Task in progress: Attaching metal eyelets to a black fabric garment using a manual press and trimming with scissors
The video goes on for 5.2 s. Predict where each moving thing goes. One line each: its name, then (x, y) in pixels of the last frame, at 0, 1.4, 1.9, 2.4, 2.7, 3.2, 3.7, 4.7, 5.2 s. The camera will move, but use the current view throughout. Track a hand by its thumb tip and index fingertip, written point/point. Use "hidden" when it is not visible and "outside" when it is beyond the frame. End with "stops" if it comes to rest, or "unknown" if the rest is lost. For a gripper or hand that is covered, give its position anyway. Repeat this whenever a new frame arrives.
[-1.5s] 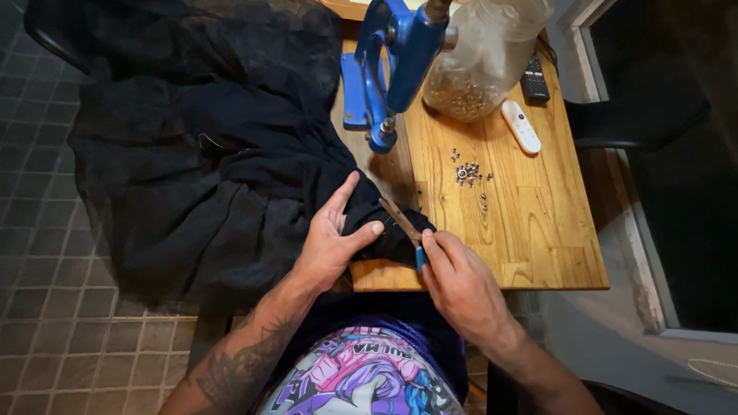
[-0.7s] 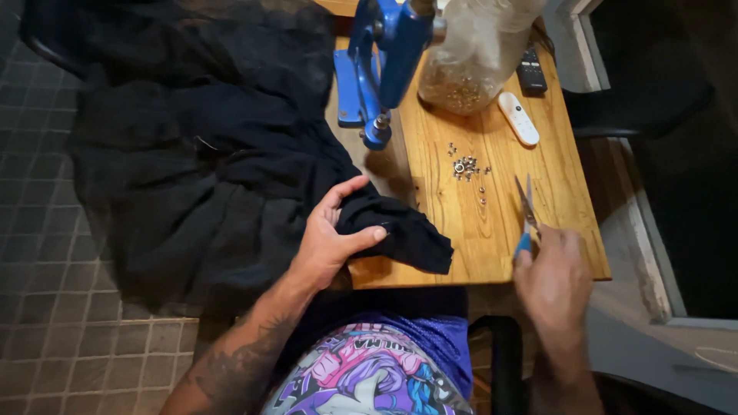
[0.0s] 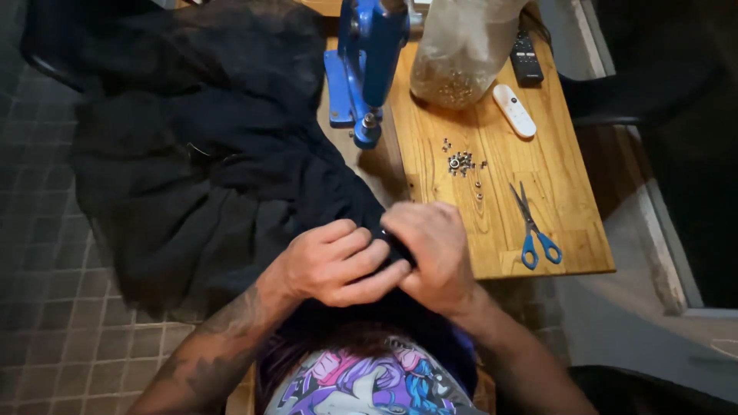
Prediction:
black fabric garment: (219, 167) (244, 156) (232, 168) (227, 172) (220, 175) (220, 179) (227, 186) (220, 200) (223, 200)
small metal eyelet: hidden hidden hidden hidden hidden hidden (424, 253) (375, 265) (375, 266)
left hand: (399, 274)/(407, 270) (336, 257)/(300, 277) (330, 240)/(348, 232) (364, 288)/(351, 244) (355, 256)/(344, 237) (324, 241)/(326, 226) (358, 262)/(345, 238) (363, 267)/(352, 247) (355, 270)/(346, 253)
right hand: (384, 249)/(381, 216) (421, 284)/(404, 268) (461, 191)/(463, 182) (450, 181)/(456, 178) (448, 189)/(454, 187) (454, 193)/(456, 194) (423, 251)/(431, 245) (379, 260)/(377, 260) (377, 263)/(379, 264)

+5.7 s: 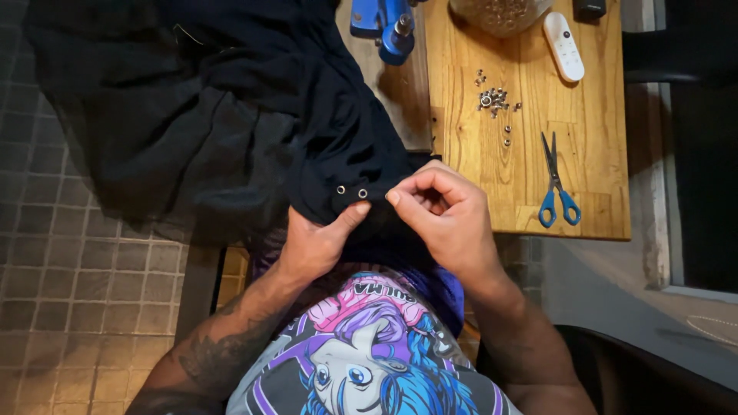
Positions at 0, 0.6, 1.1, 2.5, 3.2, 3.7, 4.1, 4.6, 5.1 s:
black fabric garment: (213, 101) (217, 71) (221, 61) (204, 36) (231, 52) (218, 38) (223, 29) (218, 25) (214, 31)
left hand: (369, 200)/(358, 178) (386, 200)/(360, 174) (384, 185)/(361, 169) (410, 142)/(388, 122) (390, 17)/(392, 9) outside outside (374, 3)/(371, 3) (396, 6)/outside
right hand: (390, 194)/(394, 192) (394, 205)/(392, 200) (362, 232)/(392, 187) (416, 109)/(399, 92) (415, 32)/(421, 15) (408, 15)/(419, 2) (402, 24)/(409, 1) (394, 22)/outside (399, 22)/outside

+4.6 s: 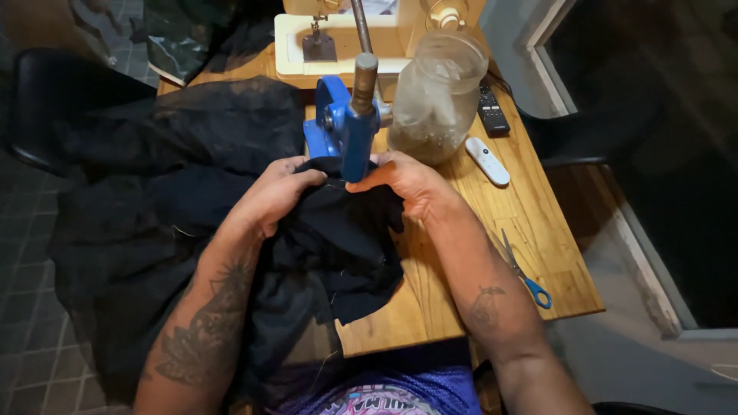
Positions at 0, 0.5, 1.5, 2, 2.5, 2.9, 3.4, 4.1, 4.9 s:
blue press's lever handle: (360, 23) (360, 23) (360, 23) (368, 17) (385, 3) outside outside (355, 7) (410, 25)
left hand: (327, 175)/(326, 173) (343, 179)/(335, 144) (350, 192)/(347, 180) (351, 193)/(348, 184) (351, 193)/(348, 185) (354, 194)/(352, 185) (356, 198)/(351, 183) (348, 204)/(354, 179) (353, 207)/(356, 183)
right hand: (343, 193)/(347, 175) (348, 188)/(348, 170) (390, 100)/(391, 94) unknown

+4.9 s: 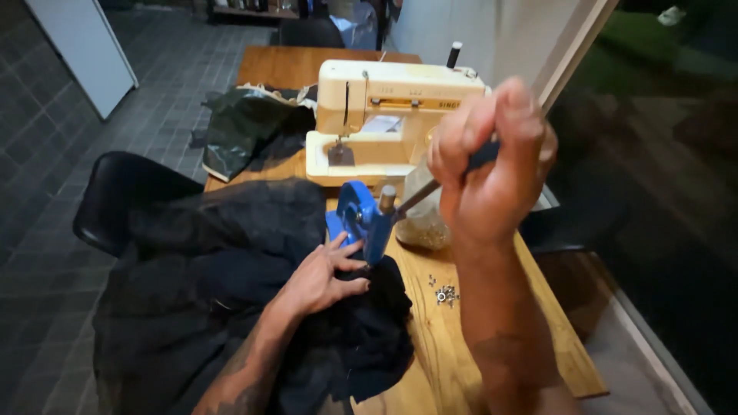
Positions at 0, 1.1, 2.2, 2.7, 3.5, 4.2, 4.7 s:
black fabric garment: (236, 300) (237, 283) (242, 293) (242, 305) (242, 311) (254, 325) (258, 322)
blue press's lever handle: (436, 184) (466, 252) (458, 167) (379, 132) (379, 132) hidden hidden
small metal eyelet: hidden hidden hidden hidden hidden (412, 357) (408, 372)
left hand: (368, 288)/(369, 267) (368, 290)/(370, 272) (366, 286)/(364, 267) (369, 286)/(371, 265) (368, 304)/(353, 277) (367, 402)/(370, 395) (346, 373)/(345, 371)
right hand: (516, 103)/(475, 147) (555, 294)/(500, 307) (490, 121)/(466, 100) (401, 173)/(389, 153) (375, 271)/(379, 270) (425, 359)/(421, 357) (430, 387)/(431, 383)

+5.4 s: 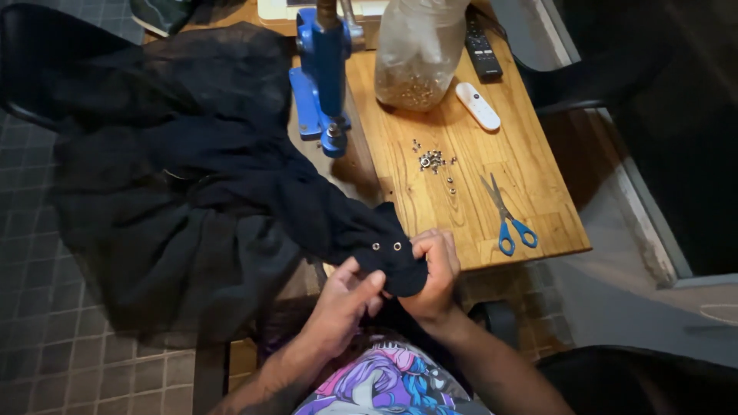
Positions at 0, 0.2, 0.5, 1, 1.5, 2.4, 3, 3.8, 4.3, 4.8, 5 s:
blue-handled scissors: (506, 216) (506, 216) (506, 216) (506, 216) (506, 216) (445, 275) (415, 274) (407, 282) (394, 288) (485, 221) (485, 217)
small metal eyelet: (397, 246) (399, 252) (389, 259) (376, 259) (364, 260) (362, 251) (366, 253) hidden hidden (352, 254) (352, 254)
left hand: (381, 276)/(383, 266) (379, 265)/(369, 262) (362, 262)/(361, 252) (359, 265)/(353, 250) (357, 263)/(344, 249) (350, 259)/(337, 244) (353, 262)/(341, 243) (367, 271)/(347, 255) (364, 263)/(344, 245) (346, 260)/(334, 243) (346, 258)/(334, 242)
right hand: (397, 257)/(416, 263) (413, 256)/(420, 270) (410, 266)/(412, 272) (396, 285)/(380, 263) (459, 244)/(499, 204) (453, 279)/(452, 269) (422, 275)/(422, 269) (418, 287)/(407, 277) (400, 299)/(397, 281) (493, 233)/(486, 212) (490, 231)/(482, 214)

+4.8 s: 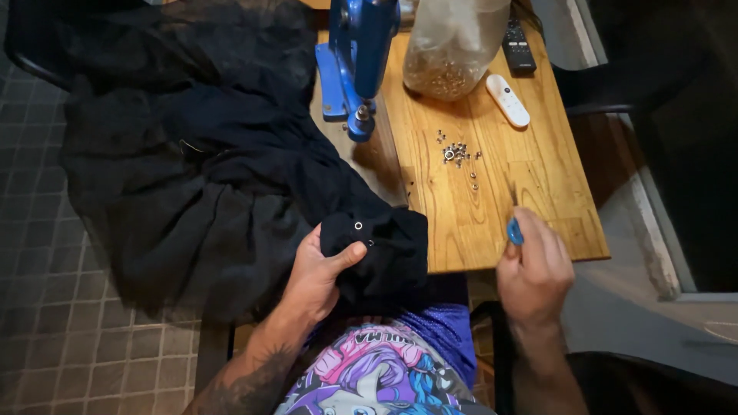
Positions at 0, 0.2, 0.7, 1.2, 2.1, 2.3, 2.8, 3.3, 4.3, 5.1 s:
blue-handled scissors: (514, 221) (509, 217) (500, 215) stops
small metal eyelet: (370, 243) (369, 243) (376, 247) hidden hidden hidden (399, 243) hidden hidden hidden
left hand: (365, 250)/(352, 231) (364, 247)/(351, 229) (365, 253)/(358, 234) (381, 291)/(393, 260) (388, 256)/(389, 244) (386, 252)/(388, 250) (375, 235)/(377, 234) (410, 257)/(421, 215) (292, 222)/(290, 221) (306, 238)/(324, 226)
right hand: (520, 235)/(517, 213) (513, 232)/(507, 214) (387, 284)/(398, 258) (375, 282)/(392, 235) (399, 270)/(405, 254) (399, 248)/(404, 265) (408, 237)/(409, 252) (404, 258)/(414, 277) (476, 164)/(477, 158) (471, 160)/(476, 156)

